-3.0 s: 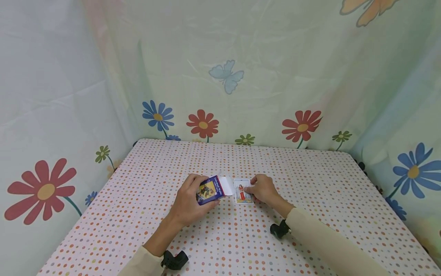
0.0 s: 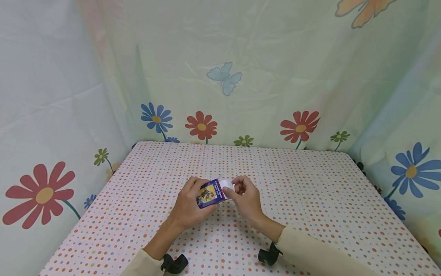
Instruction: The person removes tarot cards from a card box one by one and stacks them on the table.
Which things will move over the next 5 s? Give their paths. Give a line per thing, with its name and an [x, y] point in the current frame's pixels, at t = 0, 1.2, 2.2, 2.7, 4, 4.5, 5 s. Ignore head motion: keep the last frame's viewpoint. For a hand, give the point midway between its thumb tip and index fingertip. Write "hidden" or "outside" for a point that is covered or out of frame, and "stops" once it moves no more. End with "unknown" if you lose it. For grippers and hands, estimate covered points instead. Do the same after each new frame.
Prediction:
tarot card with dark blue picture: hidden hidden [223, 189] [226, 189] [233, 186] [239, 184] [242, 187]
right hand: [237, 187] [234, 195] [236, 195] [241, 193] [253, 181] [257, 175] [257, 175]

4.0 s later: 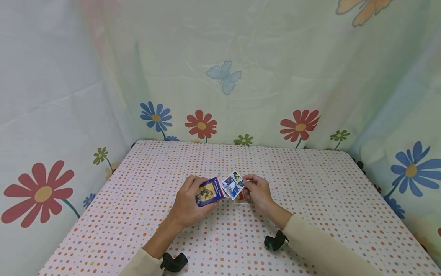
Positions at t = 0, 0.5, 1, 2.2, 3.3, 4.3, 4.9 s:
tarot card with dark blue picture: [233, 185] [239, 183] [242, 185] [243, 190] [242, 191] [242, 187] [242, 187]
right hand: [252, 180] [257, 174] [257, 174] [255, 178] [255, 179] [256, 173] [253, 169]

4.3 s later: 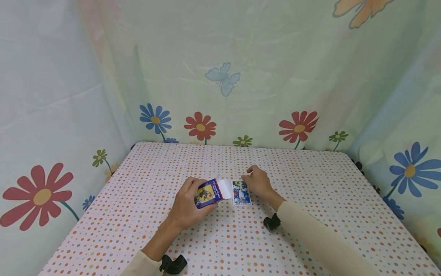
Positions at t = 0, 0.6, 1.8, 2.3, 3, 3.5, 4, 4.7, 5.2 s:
right hand: [255, 174] [252, 170] [235, 183] [231, 190] [232, 195] [233, 194] [233, 192] [238, 195] [244, 191]

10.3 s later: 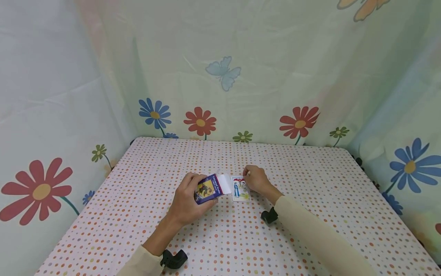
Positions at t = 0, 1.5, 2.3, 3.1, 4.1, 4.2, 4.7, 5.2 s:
right hand: [254, 176] [256, 175] [254, 165] [248, 170] [234, 182] [233, 184] [232, 188] [232, 189]

